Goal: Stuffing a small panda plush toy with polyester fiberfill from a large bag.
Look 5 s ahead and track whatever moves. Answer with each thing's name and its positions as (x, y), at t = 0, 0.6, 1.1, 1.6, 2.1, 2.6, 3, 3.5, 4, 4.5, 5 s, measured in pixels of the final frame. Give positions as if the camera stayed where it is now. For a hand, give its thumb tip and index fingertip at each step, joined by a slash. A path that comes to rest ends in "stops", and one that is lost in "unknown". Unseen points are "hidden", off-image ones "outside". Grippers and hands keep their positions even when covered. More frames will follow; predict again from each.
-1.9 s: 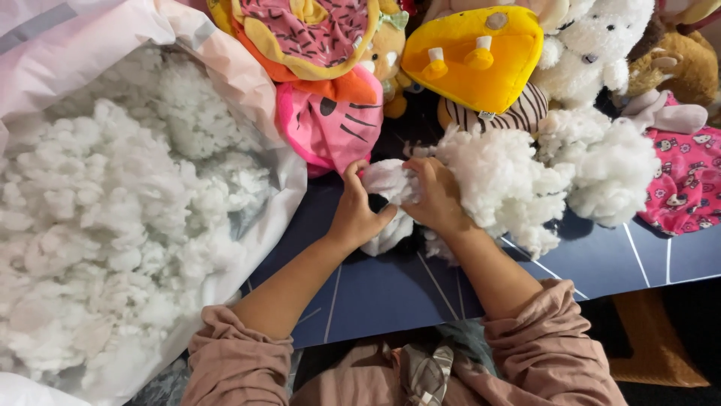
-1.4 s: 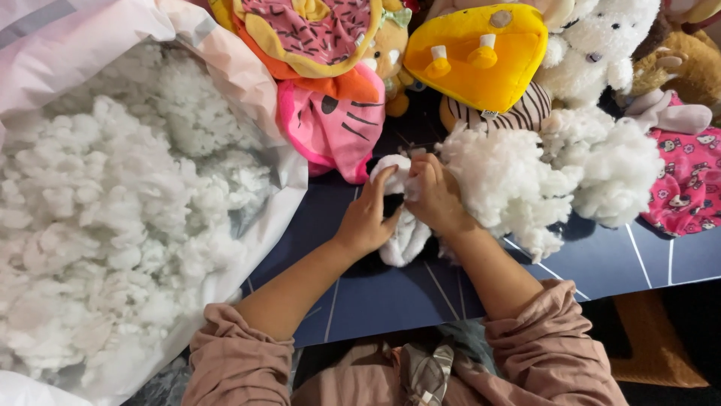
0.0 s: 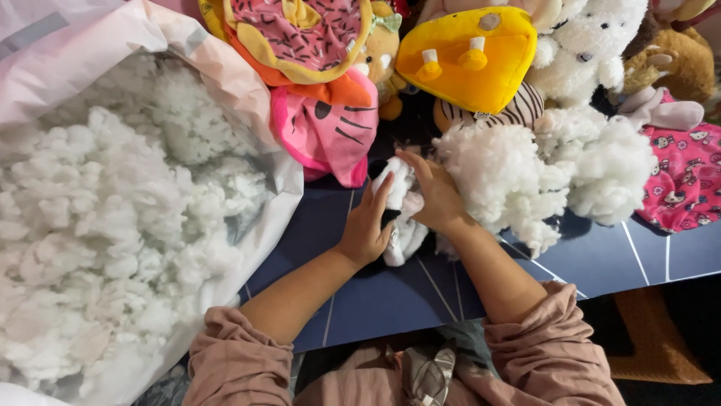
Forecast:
black and white panda plush: (399, 210) (393, 203) (395, 208) (404, 210) (387, 204) (384, 206) (385, 209) (391, 211) stops
left hand: (393, 212)/(392, 177) (397, 212)/(370, 165) (399, 221)/(379, 163) (421, 249)/(367, 171) (391, 194)/(362, 163) (377, 179)/(371, 185) (381, 183)/(376, 188) (403, 219)/(392, 186) (416, 195)/(386, 174) (394, 216)/(394, 177) (405, 239)/(398, 191)
right hand: (400, 210)/(398, 148) (401, 216)/(404, 139) (401, 208)/(398, 160) (415, 177)/(413, 159) (394, 203)/(415, 168) (413, 206)/(404, 195) (409, 203)/(402, 204) (410, 209)/(409, 166) (407, 191)/(422, 187) (405, 211)/(404, 143) (414, 207)/(401, 164)

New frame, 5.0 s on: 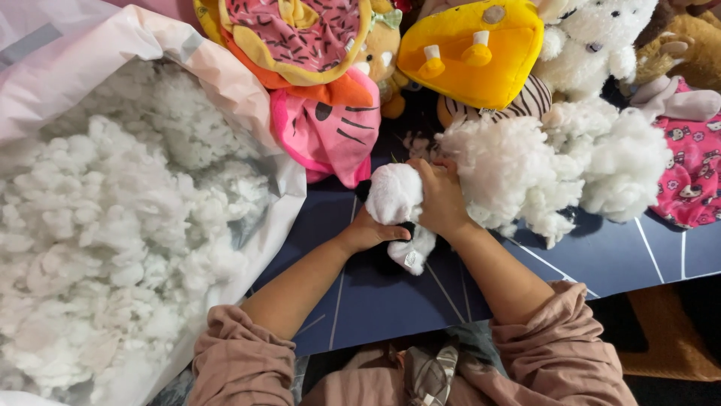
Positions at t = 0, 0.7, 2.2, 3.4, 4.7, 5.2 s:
black and white panda plush: (400, 214) (398, 213) (386, 200) (384, 198) (380, 194) (389, 201)
loose pile of white fiberfill: (548, 167) (548, 167) (548, 167) (585, 171) (576, 175) (576, 175)
left hand: (411, 240)/(403, 191) (408, 230)/(388, 189) (396, 191)/(379, 176) (386, 187)/(374, 175) (382, 174)/(365, 168) (393, 186)/(376, 167)
right hand: (420, 208)/(406, 165) (406, 204)/(400, 153) (404, 220)/(391, 207) (501, 188)/(497, 146) (399, 213)/(394, 177) (413, 202)/(391, 187)

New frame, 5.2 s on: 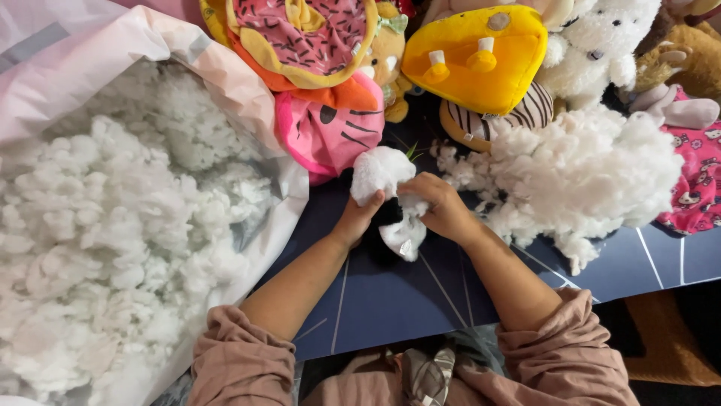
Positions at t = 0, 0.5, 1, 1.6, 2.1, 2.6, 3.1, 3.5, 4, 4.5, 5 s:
left hand: (396, 188)/(378, 170) (401, 182)/(376, 177) (385, 179)/(369, 171) (383, 182)/(374, 174) (380, 182)/(367, 171) (380, 183)/(367, 174) (370, 168)/(357, 161) (375, 171)/(360, 167) (400, 193)/(371, 170) (397, 186)/(375, 170) (377, 175)/(362, 165)
right hand: (415, 205)/(394, 189) (429, 190)/(435, 171) (413, 221)/(419, 215) (419, 197)/(417, 177) (404, 213)/(398, 193) (386, 238)/(405, 225) (396, 219)/(396, 180) (412, 192)/(416, 173) (404, 203)/(407, 189) (416, 202)/(418, 179) (414, 194)/(413, 172)

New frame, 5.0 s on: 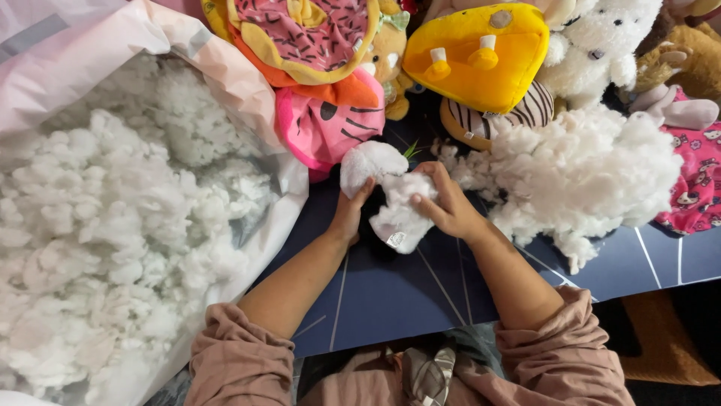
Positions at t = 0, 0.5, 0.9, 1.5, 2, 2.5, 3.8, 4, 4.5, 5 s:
black and white panda plush: (386, 198) (387, 198) (387, 198) (383, 196) (388, 202) (388, 201) (389, 197) (391, 199) (400, 196) (408, 197)
left hand: (378, 172)/(363, 162) (380, 174)/(364, 163) (382, 182)/(368, 165) (371, 170)/(363, 164) (380, 176)/(369, 165) (379, 175)/(368, 164) (372, 168)/(362, 165) (373, 169)/(363, 165) (389, 230)/(373, 170) (399, 218)/(382, 173)
right hand: (416, 192)/(415, 169) (404, 199)/(403, 190) (393, 231)/(431, 217) (402, 218)/(391, 190) (385, 225)/(418, 227) (392, 248)/(416, 229) (458, 231)/(440, 181) (443, 225)/(424, 174) (462, 187)/(440, 165) (446, 153)/(446, 124)

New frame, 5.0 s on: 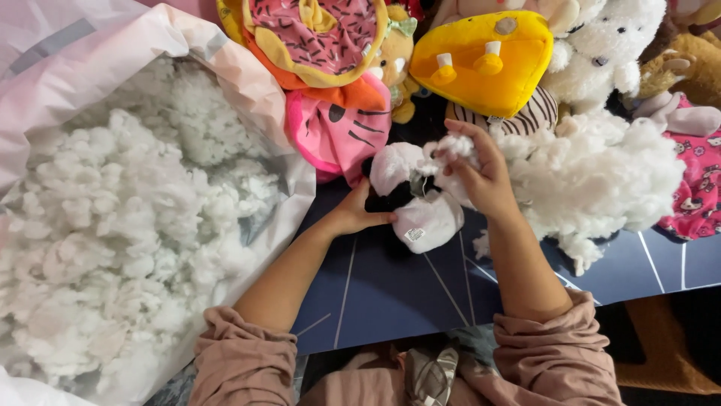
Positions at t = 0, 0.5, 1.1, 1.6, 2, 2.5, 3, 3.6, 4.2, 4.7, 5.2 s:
black and white panda plush: (412, 197) (408, 195) (403, 192) (393, 186) (395, 191) stops
left hand: (403, 218)/(387, 174) (400, 205)/(384, 167) (396, 190)/(375, 161) (378, 176)/(364, 155) (377, 181)/(369, 156) (379, 177)/(374, 156) (377, 175)/(373, 157) (372, 173)/(367, 157) (377, 178)/(373, 158) (371, 175)/(364, 154) (372, 173)/(365, 154)
right hand: (451, 153)/(450, 126) (415, 183)/(413, 171) (433, 181)/(414, 162) (394, 226)/(393, 174) (389, 240)/(414, 216) (390, 236)/(409, 188) (396, 248)/(395, 181) (396, 248)/(398, 191) (404, 251)/(413, 228) (429, 234)/(420, 166) (452, 181)/(442, 165)

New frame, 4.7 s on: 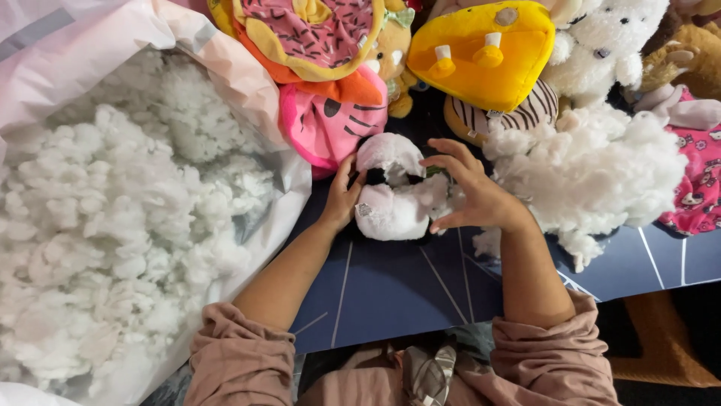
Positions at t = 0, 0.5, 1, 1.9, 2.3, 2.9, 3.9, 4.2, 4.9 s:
black and white panda plush: (391, 188) (394, 188) (396, 189) (394, 171) (384, 183) (382, 184) (425, 162) (399, 171) (404, 208)
left hand: (368, 170)/(361, 149) (370, 169)/(363, 149) (371, 173)/(363, 152) (390, 193)/(345, 152) (377, 176)/(364, 173) (366, 168)/(372, 164) (411, 218)/(398, 176) (359, 166)/(372, 162) (387, 205)/(365, 157)
right hand: (427, 232)/(419, 162) (451, 177)/(441, 160) (410, 185)/(426, 167) (385, 222)/(408, 167) (407, 217)/(401, 192) (407, 211)/(403, 183) (437, 167)/(444, 159) (418, 185)/(418, 177) (414, 204)/(389, 182)

